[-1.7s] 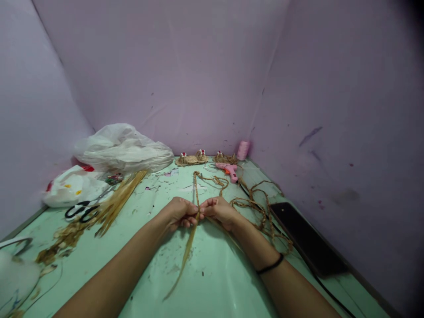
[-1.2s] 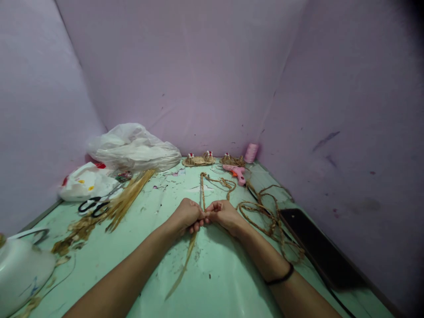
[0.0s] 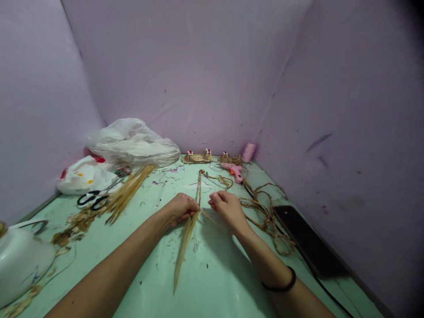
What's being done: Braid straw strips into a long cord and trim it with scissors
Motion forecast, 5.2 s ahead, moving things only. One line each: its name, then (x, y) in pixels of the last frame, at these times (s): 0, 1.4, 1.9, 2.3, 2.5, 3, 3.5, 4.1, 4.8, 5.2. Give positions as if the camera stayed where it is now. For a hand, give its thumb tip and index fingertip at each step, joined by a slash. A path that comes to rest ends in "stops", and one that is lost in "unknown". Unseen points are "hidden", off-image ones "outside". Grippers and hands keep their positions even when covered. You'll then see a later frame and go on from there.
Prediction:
left hand: (200, 209)/(197, 211) (207, 222)/(206, 222) (201, 213)/(201, 217) (199, 216)/(196, 217) (198, 217)/(195, 217) (195, 217)/(192, 218) (196, 216)/(191, 215) (196, 215)/(193, 217) (196, 219)/(195, 220) (192, 219)/(191, 223)
right hand: (209, 198)/(207, 205) (201, 214)/(202, 213) (201, 214)/(201, 213) (205, 216)/(200, 217) (204, 217)/(201, 220) (200, 221)/(198, 222) (193, 226)/(193, 224) (198, 211)/(197, 216) (201, 217)/(201, 220) (201, 217)/(199, 220)

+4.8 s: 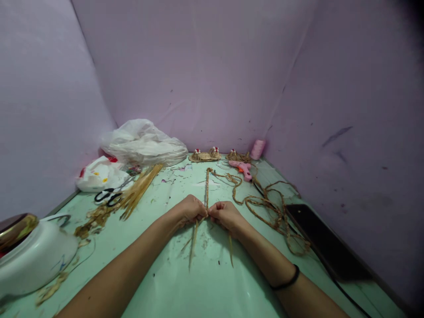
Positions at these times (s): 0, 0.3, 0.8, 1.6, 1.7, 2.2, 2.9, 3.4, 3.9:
left hand: (206, 216)/(204, 217) (201, 216)/(201, 220) (218, 226)/(217, 228) (207, 214)/(205, 215) (208, 215)/(204, 216) (204, 217)/(202, 215) (204, 217)/(203, 219) (141, 173)/(139, 175) (141, 188)/(142, 188)
right hand: (211, 214)/(210, 217) (210, 214)/(209, 218) (210, 212)/(210, 211) (209, 212)/(208, 216) (211, 213)/(209, 216) (210, 224)/(205, 228) (213, 216)/(211, 216) (210, 213)/(211, 216) (208, 212)/(210, 216)

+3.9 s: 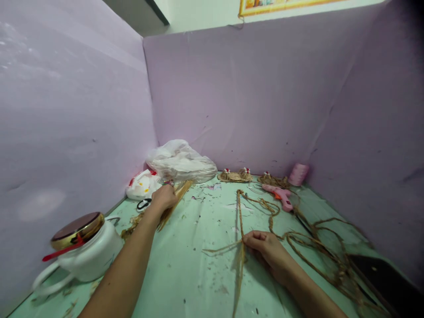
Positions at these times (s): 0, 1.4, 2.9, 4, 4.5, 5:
long straw strip: (171, 207) (206, 233) (213, 257) (252, 306) outside outside
left hand: (175, 201)/(175, 201) (218, 228)/(219, 229) (238, 241)/(236, 244) (254, 242)/(245, 244) (249, 244)/(243, 246) (243, 244)/(239, 245)

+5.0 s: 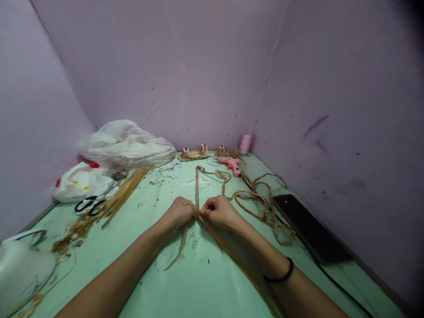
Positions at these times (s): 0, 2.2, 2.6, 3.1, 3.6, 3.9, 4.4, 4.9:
long straw strip: (235, 256) (218, 264) (227, 262) (228, 255) (195, 264) (173, 270) (186, 269) (191, 270)
right hand: (203, 214)/(204, 217) (196, 215)/(197, 216) (193, 215)/(196, 218) (203, 220)/(203, 224) (193, 228)/(193, 233) (197, 211)/(195, 215) (197, 219)/(198, 222) (196, 220)/(197, 222)

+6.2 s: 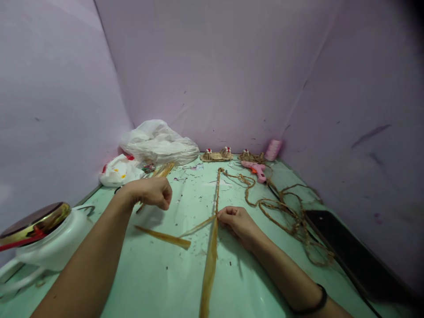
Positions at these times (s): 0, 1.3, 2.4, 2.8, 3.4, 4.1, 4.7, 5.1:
long straw strip: (210, 268) (209, 273) (208, 279) (209, 272) (208, 269) (208, 268) (208, 266) (209, 265)
tapered straw strip: (164, 237) (172, 238) (211, 239) (196, 241) (189, 236) (189, 229) (187, 231) (185, 234)
left hand: (166, 208)/(166, 209) (193, 226)/(197, 233) (210, 202)/(197, 211) (213, 210)/(205, 215) (211, 218)/(213, 217) (208, 209)/(207, 211) (204, 216)/(205, 220) (211, 211)/(206, 217)

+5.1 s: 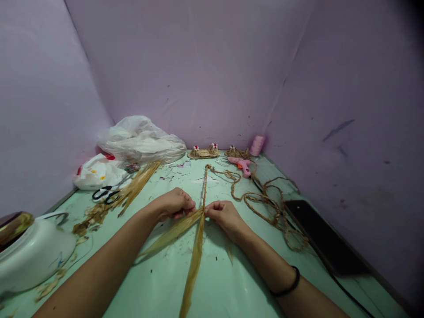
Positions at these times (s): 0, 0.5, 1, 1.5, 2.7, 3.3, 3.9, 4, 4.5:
long straw strip: (195, 263) (194, 264) (183, 264) (164, 267) (162, 261) (168, 267) (165, 271) (165, 273) (161, 280)
tapered straw strip: (171, 234) (168, 233) (203, 260) (216, 262) (232, 250) (221, 268) (218, 253) (218, 253) (177, 257)
left hand: (197, 209)/(192, 215) (199, 214)/(192, 214) (204, 216)/(198, 216) (208, 217)/(200, 218) (203, 214)/(199, 216) (202, 216)/(198, 219) (202, 215)/(198, 217) (202, 215)/(197, 217) (197, 222)/(195, 226)
right hand: (204, 212)/(204, 214) (203, 213)/(204, 214) (203, 214)/(205, 215) (205, 211)/(207, 214) (206, 214)/(208, 218) (204, 220)/(203, 225) (210, 199)/(211, 211) (216, 196)/(213, 203) (202, 218)/(202, 224)

